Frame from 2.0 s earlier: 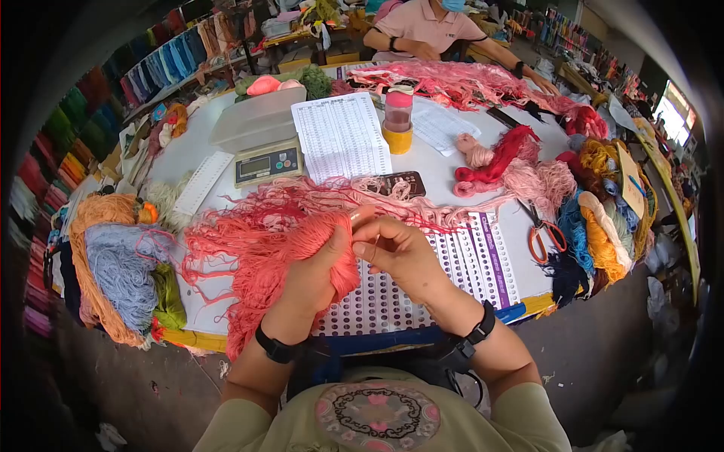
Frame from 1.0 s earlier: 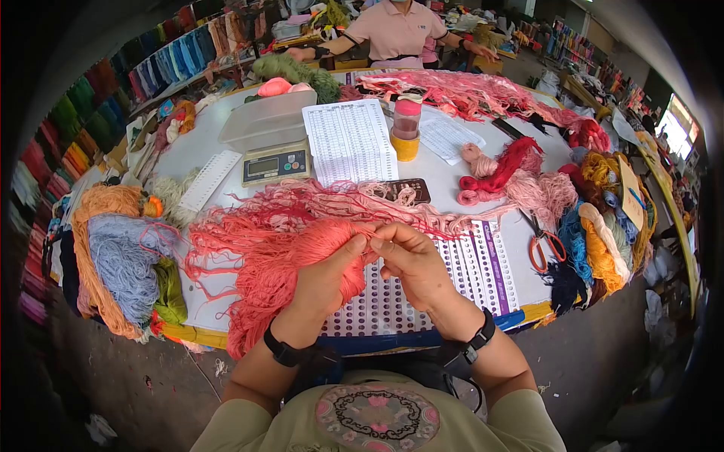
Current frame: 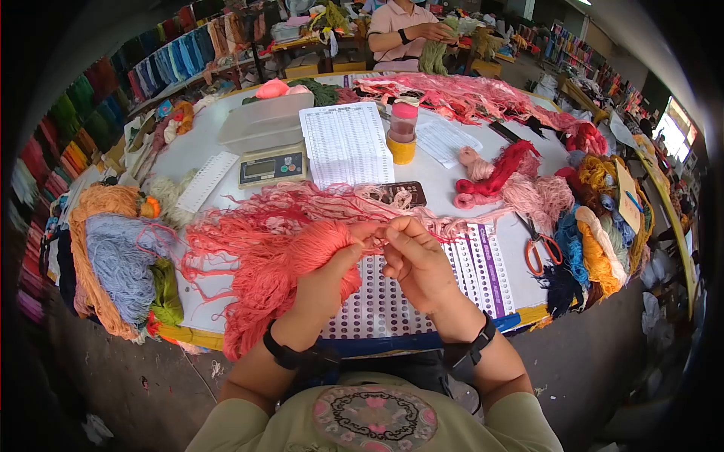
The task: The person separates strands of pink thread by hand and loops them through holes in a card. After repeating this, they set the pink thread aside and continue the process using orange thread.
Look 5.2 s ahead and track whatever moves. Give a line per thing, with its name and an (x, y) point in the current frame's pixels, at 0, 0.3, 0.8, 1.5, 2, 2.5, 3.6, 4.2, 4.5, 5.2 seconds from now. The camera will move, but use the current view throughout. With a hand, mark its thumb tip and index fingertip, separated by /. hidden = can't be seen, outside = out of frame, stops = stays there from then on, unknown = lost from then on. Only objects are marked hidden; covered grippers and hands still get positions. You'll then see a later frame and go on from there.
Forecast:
coral-pink thread bundle: (292, 258) (314, 258) (284, 266) (326, 245) (329, 243) (318, 253) (291, 256) (292, 258) (294, 249) (307, 254)
left hand: (360, 247)/(371, 231) (318, 226)/(342, 236) (258, 198)/(269, 187) (402, 251)/(400, 261) (392, 243)/(400, 245) (313, 218)/(318, 225) (345, 234)/(367, 226) (354, 240)/(370, 228) (342, 226)/(358, 225) (347, 210)/(357, 209)
right hand: (396, 229)/(389, 231) (459, 210)/(454, 212) (549, 216)/(545, 207) (411, 247)/(415, 242) (410, 250)/(414, 246) (404, 260)/(409, 250) (373, 247)/(366, 245) (376, 244)/(372, 242) (392, 251)/(385, 253) (484, 230)/(481, 226)

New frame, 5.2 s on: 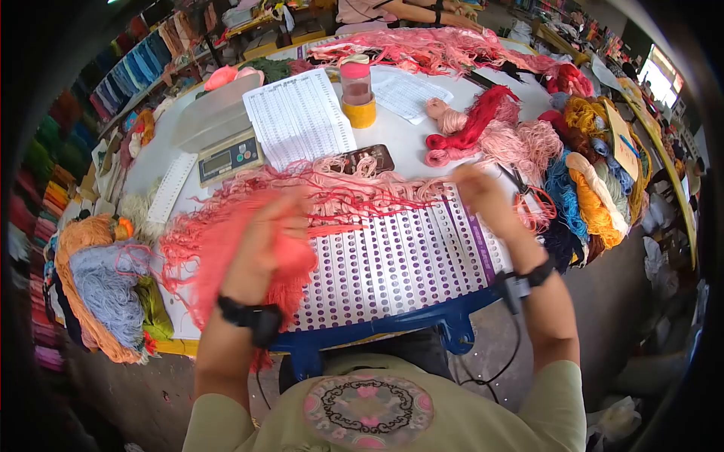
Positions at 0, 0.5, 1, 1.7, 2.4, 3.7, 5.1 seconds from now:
coral-pink thread bundle: (258, 251) (293, 229) (296, 227) (275, 244) (256, 249) (275, 251) (306, 224)
left hand: (292, 195)/(303, 192) (383, 220)/(383, 231) (355, 210)/(363, 210) (248, 195)/(246, 210) (300, 210)/(345, 195) (250, 203)/(260, 202) (381, 216)/(384, 222)
right hand: (459, 191)/(455, 187) (392, 218)/(393, 213) (390, 220)/(394, 217) (389, 233)/(393, 223) (333, 240)/(332, 233) (477, 167)/(472, 169) (402, 215)/(403, 212)

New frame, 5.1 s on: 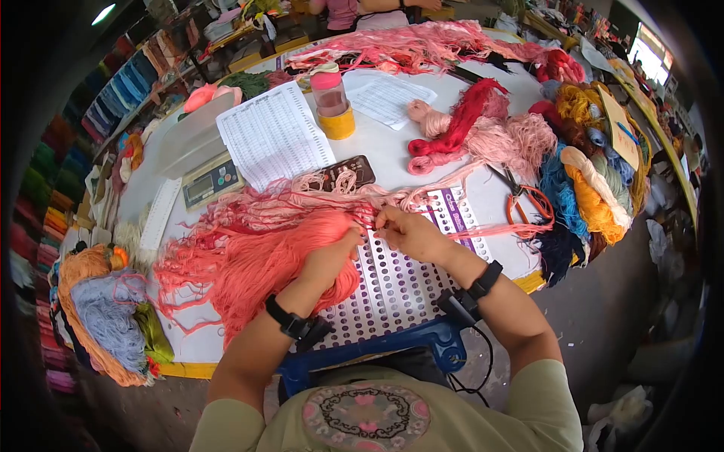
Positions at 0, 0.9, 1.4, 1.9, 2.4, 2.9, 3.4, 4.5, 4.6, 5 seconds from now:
coral-pink thread bundle: (285, 249) (241, 265) (237, 272) (229, 288) (227, 281) (239, 287) (291, 247) (295, 250) stops
left hand: (361, 235)/(365, 240) (200, 213)/(201, 219) (263, 239)/(314, 217) (282, 258)/(312, 232) (277, 243)/(310, 230) (147, 239)/(151, 228) (384, 240)/(383, 246) (362, 229)/(374, 230) (368, 229)/(384, 231) (372, 241)/(375, 249)
right hand: (383, 232)/(384, 228) (375, 247)/(380, 228) (310, 262)/(307, 253) (312, 265)/(309, 263) (322, 262)/(319, 267) (611, 177)/(607, 174) (396, 234)/(396, 229) (394, 233)/(395, 223) (393, 232)/(396, 225) (390, 247)/(389, 229)

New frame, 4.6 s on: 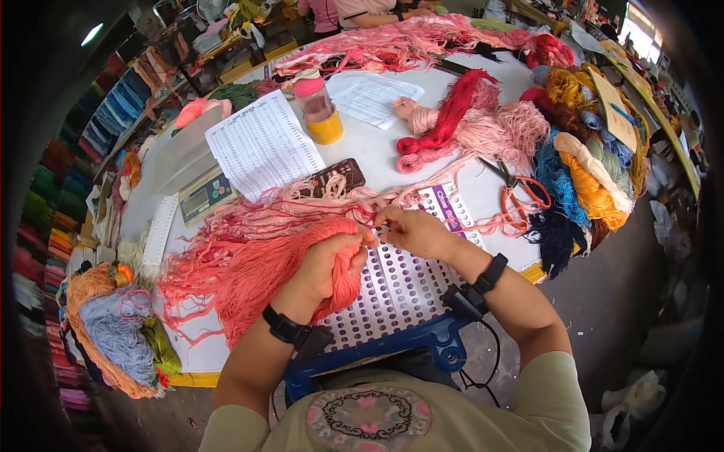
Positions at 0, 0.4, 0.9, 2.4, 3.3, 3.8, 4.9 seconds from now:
coral-pink thread bundle: (287, 260) (292, 255) (244, 284) (242, 298) (266, 274) (293, 251) (296, 252)
left hand: (356, 234)/(373, 234) (363, 244)/(368, 252) (209, 236)/(217, 241) (307, 266)/(327, 241) (263, 215)/(277, 210) (387, 237)/(385, 243) (367, 224)/(376, 230)
right hand: (383, 234)/(386, 227) (381, 249)/(380, 231) (384, 250)/(384, 229) (330, 278)/(327, 275) (496, 186)/(487, 171) (397, 227)/(399, 226) (397, 231)/(394, 224)

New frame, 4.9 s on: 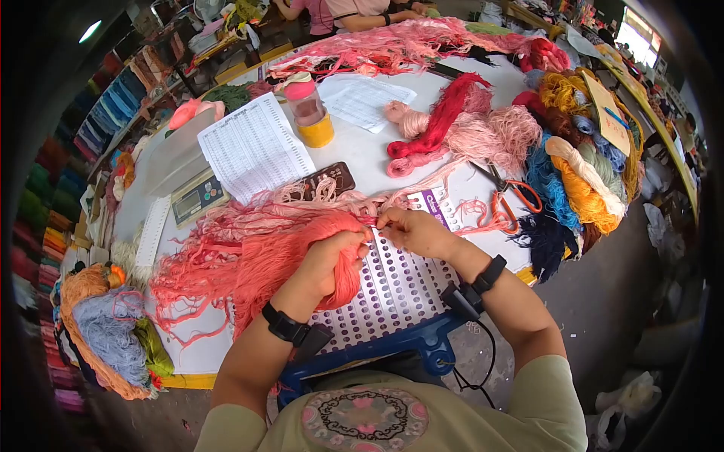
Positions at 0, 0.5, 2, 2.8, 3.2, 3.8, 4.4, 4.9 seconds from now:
coral-pink thread bundle: (285, 255) (295, 245) (250, 304) (255, 301) (260, 291) (281, 270) (287, 247) (296, 242)
left hand: (356, 228)/(365, 234) (351, 238)/(352, 248) (312, 270)/(345, 242) (318, 266)/(352, 237) (324, 257)/(347, 237) (231, 225)/(240, 224) (358, 215)/(366, 216) (385, 233)/(386, 239)
right hand: (386, 235)/(383, 228) (381, 248)/(384, 230) (340, 278)/(333, 272) (345, 270)/(342, 270) (357, 263)/(354, 262) (511, 188)/(508, 194) (405, 224)/(400, 220) (399, 228)/(397, 224)

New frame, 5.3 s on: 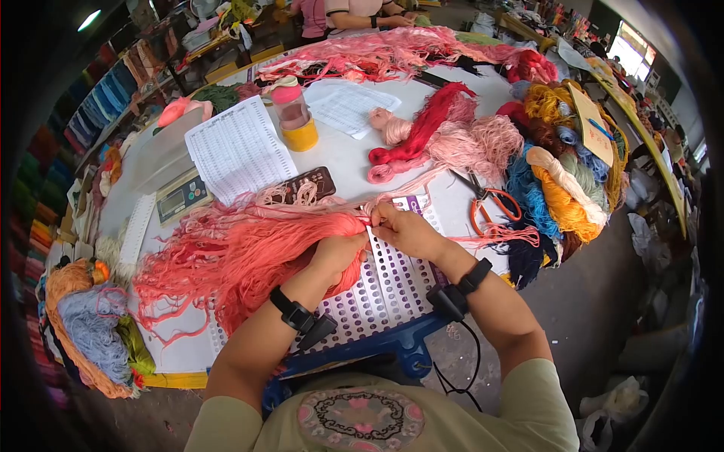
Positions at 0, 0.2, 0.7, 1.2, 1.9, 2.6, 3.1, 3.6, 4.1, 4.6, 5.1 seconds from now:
coral-pink thread bundle: (281, 243) (281, 243) (282, 244) (240, 256) (226, 287) (231, 287) (242, 280) (268, 270) (262, 268) (287, 242) (292, 237)
left hand: (368, 235)/(371, 242) (372, 234)/(374, 242) (373, 241)/(380, 243) (188, 208)/(192, 213) (269, 260)/(308, 230) (293, 259)/(312, 242) (309, 254)/(331, 239) (266, 234)/(276, 236) (243, 214)/(258, 208) (377, 238)/(376, 241) (378, 232)/(379, 237)
right hand: (381, 228)/(381, 225) (376, 232)/(378, 227) (374, 234)/(373, 231) (373, 245)/(380, 235) (303, 274)/(298, 264) (334, 252)/(325, 251) (341, 249)/(335, 253) (446, 206)/(437, 209) (513, 191)/(507, 182) (388, 228)/(388, 227) (387, 227)/(389, 220)

